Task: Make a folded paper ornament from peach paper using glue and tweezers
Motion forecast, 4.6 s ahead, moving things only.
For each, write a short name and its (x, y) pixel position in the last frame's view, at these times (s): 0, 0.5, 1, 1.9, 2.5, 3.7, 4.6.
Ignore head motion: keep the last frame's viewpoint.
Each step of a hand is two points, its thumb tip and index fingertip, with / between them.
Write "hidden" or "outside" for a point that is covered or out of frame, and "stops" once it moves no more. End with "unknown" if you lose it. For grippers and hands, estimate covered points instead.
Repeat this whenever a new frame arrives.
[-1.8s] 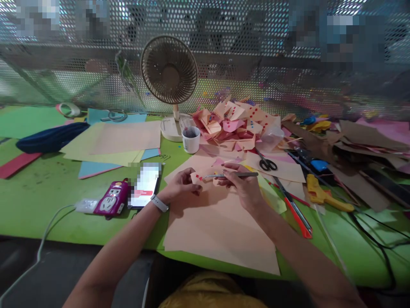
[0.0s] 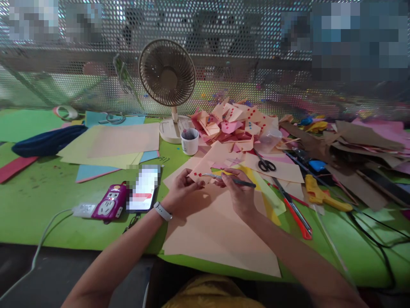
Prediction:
peach paper strip with red dots: (208, 163) (208, 161) (207, 163) (209, 167) (210, 169) (218, 171) (216, 172)
metal tweezers: (231, 180) (231, 180) (229, 182) (235, 176) (234, 177) (215, 189) (227, 229)
left hand: (204, 182)/(196, 177) (204, 182)/(199, 176) (199, 176)/(197, 179) (202, 179)/(201, 182) (206, 183)/(203, 185) stops
right hand: (224, 174)/(225, 171) (223, 175)/(224, 173) (221, 176)/(223, 173) (228, 170)/(228, 169) (229, 171)/(229, 166) (212, 190)/(213, 179) (218, 236)/(230, 237)

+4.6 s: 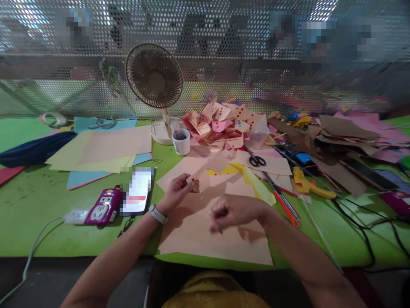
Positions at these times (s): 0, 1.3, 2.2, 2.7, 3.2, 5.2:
peach paper strip with red dots: (207, 170) (207, 171) (194, 167) (192, 159) (189, 158) (195, 159)
metal tweezers: (218, 222) (220, 186) (228, 168) (244, 177) stops
left hand: (198, 182)/(196, 183) (186, 171)/(191, 166) (184, 170)/(177, 159) (180, 165)/(171, 156) (177, 165)/(169, 156) (183, 168)/(175, 157)
right hand: (209, 229)/(222, 230) (203, 179)/(211, 186) (237, 171)/(236, 170) (301, 158)/(298, 160) unknown

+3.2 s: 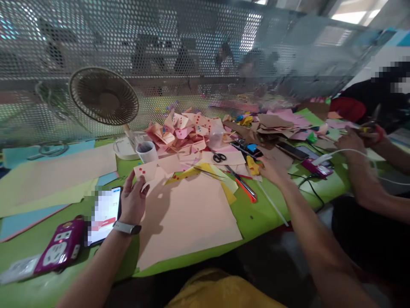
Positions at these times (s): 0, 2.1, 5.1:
peach paper strip with red dots: (157, 169) (162, 168) (170, 166)

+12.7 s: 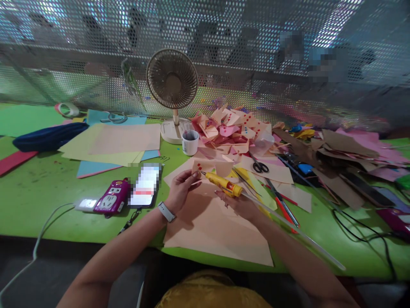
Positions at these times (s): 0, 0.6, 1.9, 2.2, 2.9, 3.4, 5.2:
yellow hot glue gun: (224, 183) (224, 183) (224, 184) (224, 184) (224, 185) (223, 186) (312, 189)
right hand: (217, 193)/(218, 192) (218, 194)/(218, 192) (216, 193)/(221, 197) (216, 193)/(219, 195) (214, 194)/(220, 196) (218, 195)/(221, 197) (309, 197)/(311, 187)

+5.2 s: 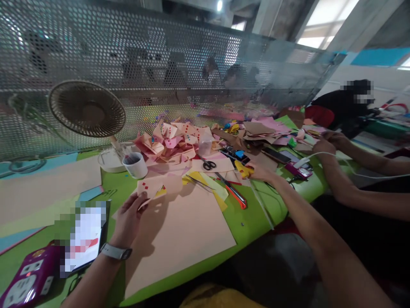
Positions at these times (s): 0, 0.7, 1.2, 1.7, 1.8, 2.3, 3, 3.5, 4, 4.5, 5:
peach paper strip with red dots: (160, 184) (156, 184) (150, 184) (145, 182) (144, 182) (144, 181) (147, 183) stops
metal tweezers: (199, 182) (199, 182) (197, 181) (185, 171) (184, 170) (182, 177) (182, 176) (182, 176) (183, 175) (184, 175) (203, 162)
left hand: (146, 195)/(144, 193) (142, 193)/(140, 194) (136, 193)/(133, 194) (131, 192)/(128, 194) (131, 192)/(127, 194) (131, 191)/(126, 193) (134, 192)/(129, 193) (135, 192)/(130, 194) (136, 192)/(131, 194) stops
right hand: (247, 177)/(245, 169) (231, 171)/(231, 171) (204, 184)/(206, 184) unknown

